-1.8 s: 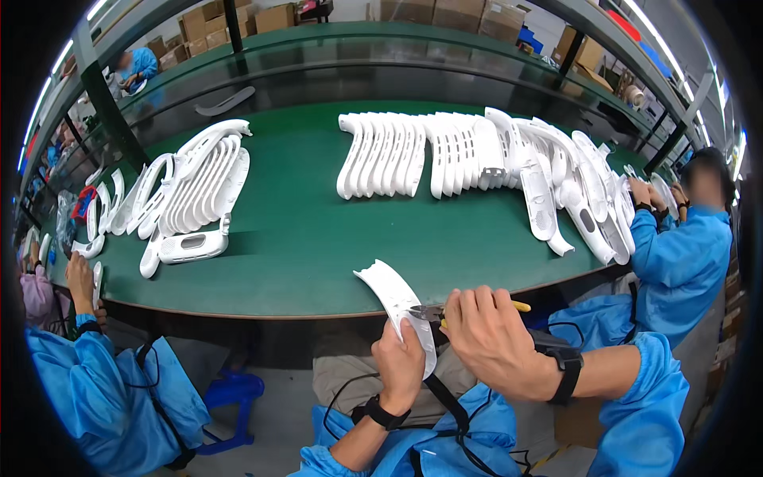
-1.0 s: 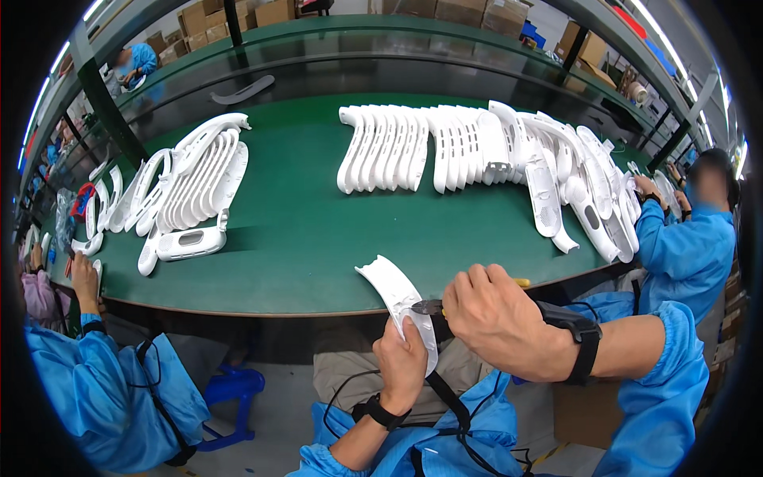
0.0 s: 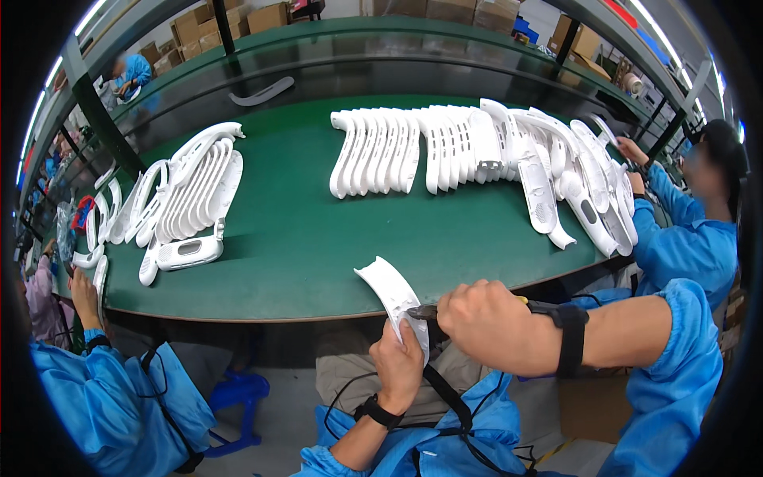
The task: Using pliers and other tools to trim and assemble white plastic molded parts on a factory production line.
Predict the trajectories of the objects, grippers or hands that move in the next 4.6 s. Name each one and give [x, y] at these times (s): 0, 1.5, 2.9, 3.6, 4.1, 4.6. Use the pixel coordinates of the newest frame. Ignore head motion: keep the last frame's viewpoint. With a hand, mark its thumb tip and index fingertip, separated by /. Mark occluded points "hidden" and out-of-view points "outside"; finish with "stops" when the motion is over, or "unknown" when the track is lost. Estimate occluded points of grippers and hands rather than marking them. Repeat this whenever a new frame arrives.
yellow-handled cutting pliers: [439, 312] [438, 288] [462, 299] [448, 304] [449, 308] [466, 252]
curved white plastic shell: [402, 308] [399, 298] [410, 319] stops
left hand: [405, 321]/[407, 318] [412, 318]/[411, 318] [404, 321]/[392, 325] [404, 321]/[399, 327] [404, 322]/[397, 326] [408, 321]/[404, 328]
right hand: [472, 316]/[475, 307] [408, 287]/[410, 288] [474, 312]/[481, 288] [470, 302]/[473, 290] [447, 313]/[473, 303] [441, 273]/[439, 277]

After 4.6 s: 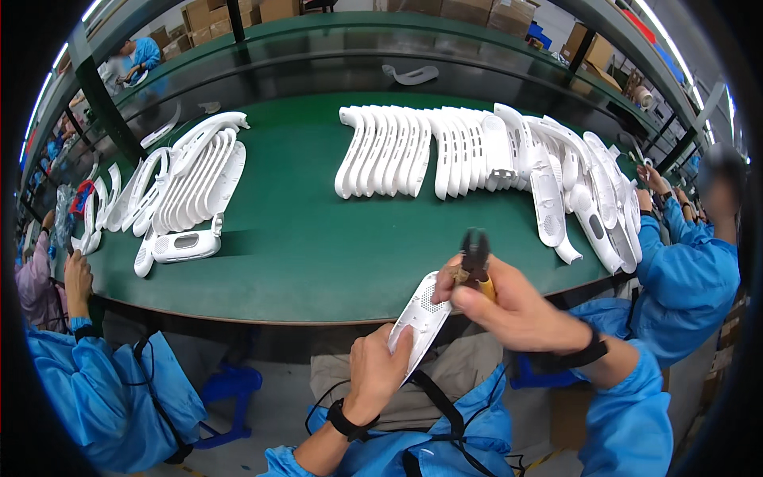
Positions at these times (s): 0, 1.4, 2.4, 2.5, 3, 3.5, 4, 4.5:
yellow-handled cutting pliers: [476, 267] [448, 319] [443, 315] [443, 313] [479, 259] [451, 272] [450, 280] [448, 248]
curved white plastic shell: [416, 327] [407, 313] [408, 312] [408, 312] [408, 312] [411, 311] [409, 313] [403, 314]
right hand: [449, 287]/[446, 290] [453, 331]/[465, 314] [442, 328]/[459, 315] [441, 325]/[462, 324] [454, 278]/[456, 284] [424, 264]/[427, 285] [424, 271]/[427, 291] [424, 241]/[423, 268]

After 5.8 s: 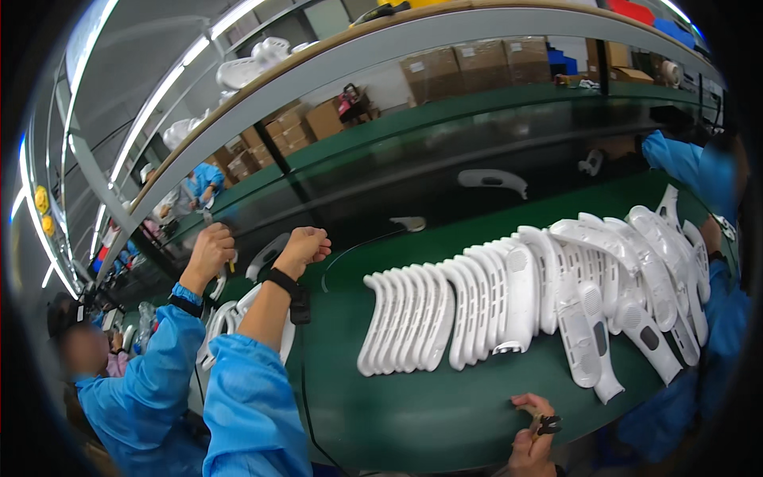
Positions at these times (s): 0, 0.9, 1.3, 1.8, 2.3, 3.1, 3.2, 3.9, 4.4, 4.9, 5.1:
yellow-handled cutting pliers: [542, 427] [556, 404] [556, 407] [550, 408] [555, 419] [549, 410] [547, 411] [480, 436] [465, 471] [454, 475] [454, 473]
curved white plastic shell: hidden [170, 309] [170, 309] [170, 309] [232, 268] [230, 308] [212, 454] outside outside stops
left hand: [328, 228]/[331, 234] outside outside outside [256, 284]/[256, 272] [254, 299]/[262, 295] [308, 394]/[312, 379] [438, 475]/[428, 465] [432, 470]/[434, 472] stops
right hand: [521, 428]/[531, 391] [537, 414]/[541, 386] [538, 413]/[538, 388] [531, 413]/[538, 386] [528, 418]/[537, 393] [532, 416]/[538, 396] [528, 412]/[529, 399] [443, 461]/[450, 456] outside/[486, 464] [483, 476]/[476, 465] [483, 475]/[477, 464]

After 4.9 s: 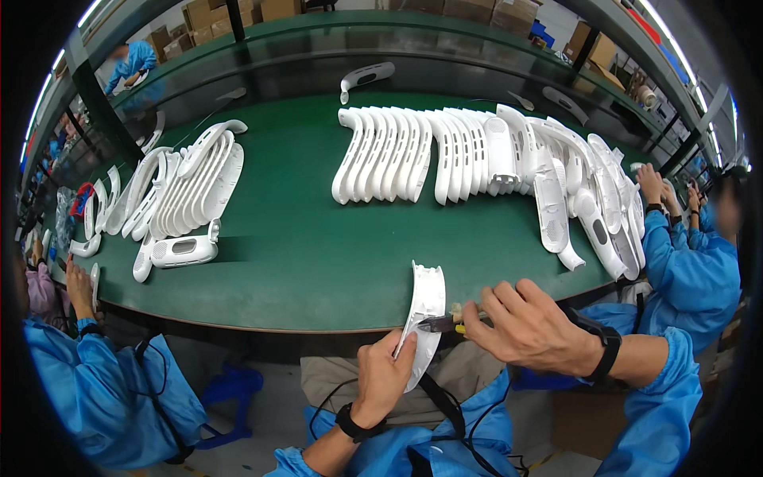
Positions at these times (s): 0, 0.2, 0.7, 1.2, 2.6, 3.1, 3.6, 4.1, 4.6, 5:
yellow-handled cutting pliers: [457, 322] [456, 320] [455, 320] [458, 330] [480, 326] [488, 322] [456, 335] [453, 338] [449, 345] [443, 360]
curved white plastic shell: [424, 322] [424, 323] [424, 321] [428, 316] [425, 314] [411, 331] [417, 334] [416, 331] [420, 331] [416, 321]
left hand: [413, 334]/[409, 342] [413, 334]/[410, 343] [413, 333]/[409, 343] [418, 336]/[409, 347] [427, 336]/[417, 346] [415, 334]/[415, 331] [416, 336]/[426, 336] [415, 338]/[424, 337] [416, 339]/[420, 339] [415, 333]/[421, 331]
right hand: [490, 321]/[483, 304] [490, 319]/[484, 302] [487, 315]/[487, 301] [462, 346]/[491, 332] [453, 302]/[444, 329] [474, 336]/[486, 320] [461, 355]/[474, 327] [474, 351]/[476, 327] [449, 355]/[471, 355] [453, 348]/[444, 380]

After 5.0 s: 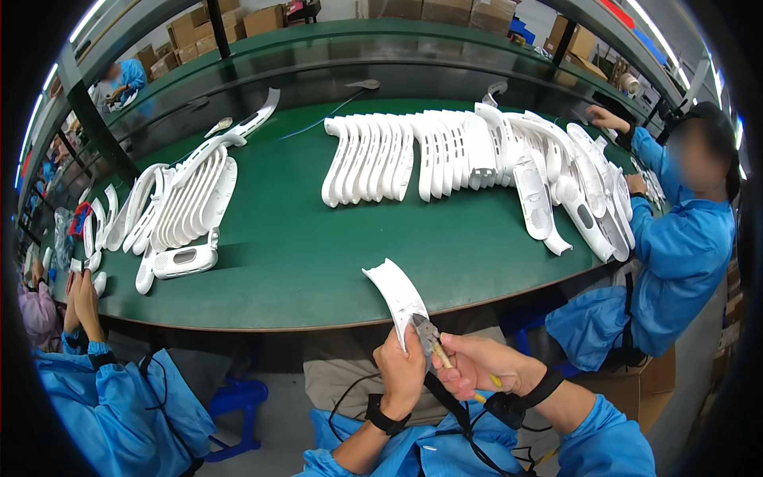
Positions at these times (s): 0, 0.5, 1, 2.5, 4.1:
yellow-handled cutting pliers: [438, 348] [479, 296] [457, 305] [480, 332] [444, 323]
curved white plastic shell: [404, 305] [407, 307] [401, 303] [389, 329] [413, 332]
left hand: [409, 325]/[414, 324] [413, 324]/[418, 323] [415, 325]/[418, 325] [365, 348]/[353, 326] [399, 331]/[395, 339]
right hand: [446, 336]/[440, 368] [457, 287]/[446, 302] [439, 294]/[433, 308] [451, 336]/[452, 325] [463, 325]/[469, 309]

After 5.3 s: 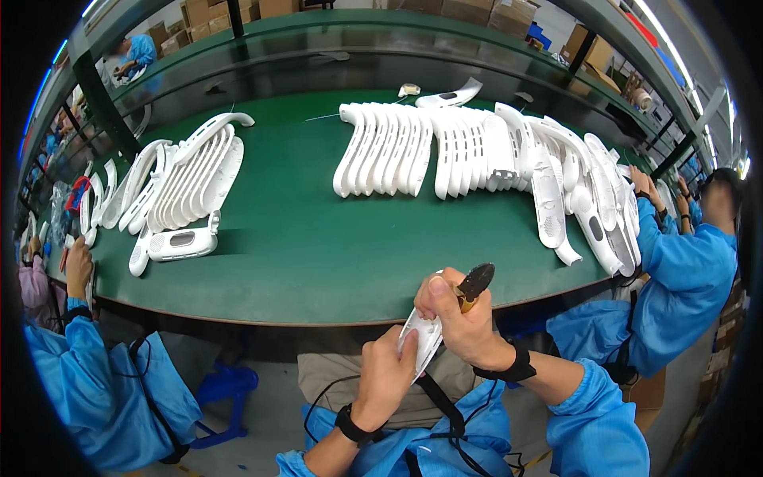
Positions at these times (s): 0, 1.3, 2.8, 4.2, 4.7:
yellow-handled cutting pliers: [466, 296] [452, 319] [448, 328] [452, 304] [464, 268]
curved white plastic shell: [422, 330] [404, 319] [409, 322] [404, 319] [398, 315]
left hand: [413, 332]/[411, 340] [403, 333]/[408, 326] [403, 336]/[405, 335] [403, 332]/[403, 335] [395, 323]/[398, 322]
right hand: [430, 279]/[438, 307] [458, 337]/[465, 311] [452, 339]/[470, 331] [418, 297]/[413, 311] [448, 256]/[429, 277]

